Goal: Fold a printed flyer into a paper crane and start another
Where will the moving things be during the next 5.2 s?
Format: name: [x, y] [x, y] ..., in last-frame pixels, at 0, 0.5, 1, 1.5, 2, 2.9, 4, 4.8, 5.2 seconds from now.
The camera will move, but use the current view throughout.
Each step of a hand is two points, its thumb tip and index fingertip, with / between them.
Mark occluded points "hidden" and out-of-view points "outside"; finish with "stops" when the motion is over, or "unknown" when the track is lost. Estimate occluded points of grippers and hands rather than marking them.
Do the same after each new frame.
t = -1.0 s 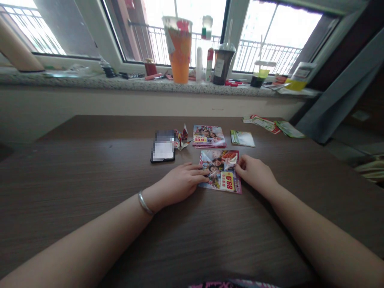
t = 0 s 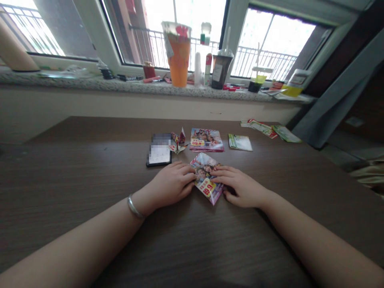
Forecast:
colorful printed square flyer: [207, 177] [204, 174] [201, 172] [200, 175] [201, 174] [203, 171] stops
left hand: [194, 184]/[199, 179] [202, 203]/[207, 191] [206, 195]/[204, 198] [200, 188]/[196, 194] [196, 182]/[194, 186] [197, 186]/[201, 184] [192, 189]/[200, 180] [194, 189]/[200, 180] [197, 191]/[201, 181]
right hand: [225, 193]/[210, 182] [219, 190]/[212, 189] [217, 192]/[211, 194] [217, 189]/[207, 186] [217, 186]/[208, 185] [217, 184]/[206, 181] [217, 183]/[213, 183] stops

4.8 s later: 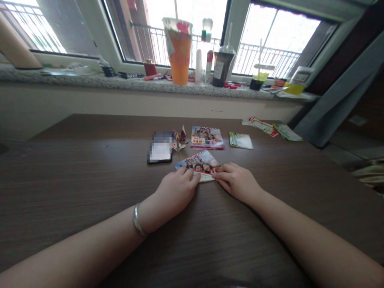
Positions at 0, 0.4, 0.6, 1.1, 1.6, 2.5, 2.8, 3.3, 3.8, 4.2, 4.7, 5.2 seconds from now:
left hand: [193, 185]/[200, 176] [197, 187]/[200, 177] [198, 187]/[201, 177] [203, 194]/[205, 176] [203, 195]/[208, 180] [201, 196]/[208, 181] [201, 196]/[209, 181] [201, 197]/[206, 184] [201, 197]/[206, 184] [201, 197]/[206, 185] [202, 198]/[205, 185] [202, 195]/[208, 183]
right hand: [217, 179]/[213, 178] [216, 179]/[212, 178] [216, 179]/[212, 177] [218, 178]/[216, 179] [217, 180]/[217, 181] [216, 185]/[210, 182] [217, 184]/[210, 182] [225, 179]/[217, 182] [232, 177]/[223, 181] [240, 175]/[232, 180] [224, 184]/[216, 183] [218, 185]/[209, 182]

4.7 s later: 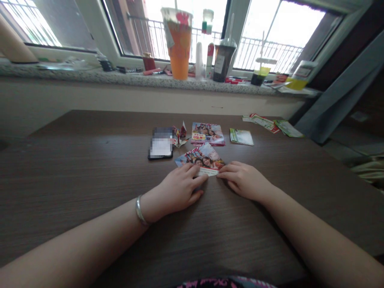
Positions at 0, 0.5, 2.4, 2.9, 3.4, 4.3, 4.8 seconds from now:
colorful printed square flyer: [205, 161] [204, 161] [202, 163] [203, 163] [203, 162] [206, 169] [208, 176]
left hand: [203, 192]/[207, 179] [203, 189]/[210, 177] [178, 179]/[183, 189] unknown
right hand: [226, 178]/[217, 178] [220, 179]/[211, 176] [222, 180]/[211, 178] [224, 180]/[216, 178] [233, 175]/[233, 177] [224, 174]/[215, 166] [223, 176]/[214, 170]

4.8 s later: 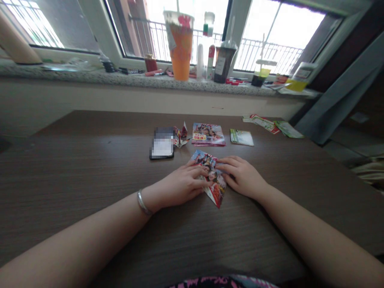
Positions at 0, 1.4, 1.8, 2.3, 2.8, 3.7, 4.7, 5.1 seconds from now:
colorful printed square flyer: [209, 174] [214, 169] [214, 168] [218, 166] [221, 166] [221, 165] [225, 170] [223, 168]
left hand: [205, 190]/[215, 188] [204, 197]/[210, 172] [203, 187]/[207, 172] [203, 183]/[208, 176] [202, 193]/[211, 172] [203, 196]/[212, 173] [205, 191]/[214, 182] [204, 191]/[214, 181]
right hand: [224, 175]/[216, 169] [220, 193]/[212, 175] [221, 188]/[213, 184] [221, 179]/[222, 182] [224, 170]/[229, 176] [224, 165]/[230, 170] [227, 169]/[231, 169] [217, 178]/[220, 176]

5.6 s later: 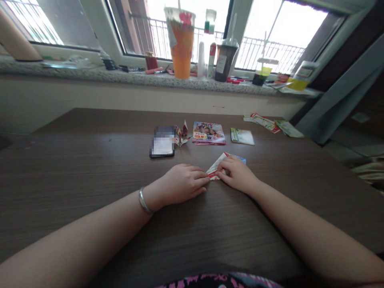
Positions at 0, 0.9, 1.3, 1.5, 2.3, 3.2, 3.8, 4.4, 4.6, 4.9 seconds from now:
left hand: [206, 190]/[213, 181] [207, 188]/[208, 182] [206, 187]/[207, 183] [206, 187]/[206, 184] [203, 185]/[202, 187] [202, 186]/[215, 179] [204, 192]/[212, 184] [205, 192]/[214, 184] stops
right hand: [216, 173]/[220, 175] [217, 170]/[221, 172] [217, 171]/[221, 171] [217, 171]/[221, 171] [218, 171]/[222, 172] [217, 172]/[222, 173] [223, 165]/[221, 158] [225, 164]/[223, 159] stops

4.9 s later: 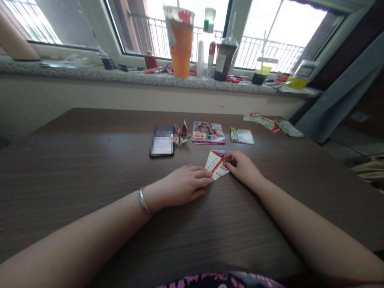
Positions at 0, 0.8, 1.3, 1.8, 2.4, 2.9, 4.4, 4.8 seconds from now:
left hand: [205, 192]/[217, 183] [204, 193]/[214, 187] [205, 198]/[214, 187] [209, 203]/[216, 185] [207, 204]/[215, 188] [209, 205]/[216, 188] [208, 204]/[216, 191] [203, 202]/[214, 195]
right hand: [226, 163]/[224, 161] [215, 176]/[215, 174] [214, 178]/[214, 164] [216, 176]/[217, 156] [222, 169]/[224, 154] [225, 164]/[227, 152] [220, 171]/[215, 157] [220, 169]/[216, 156]

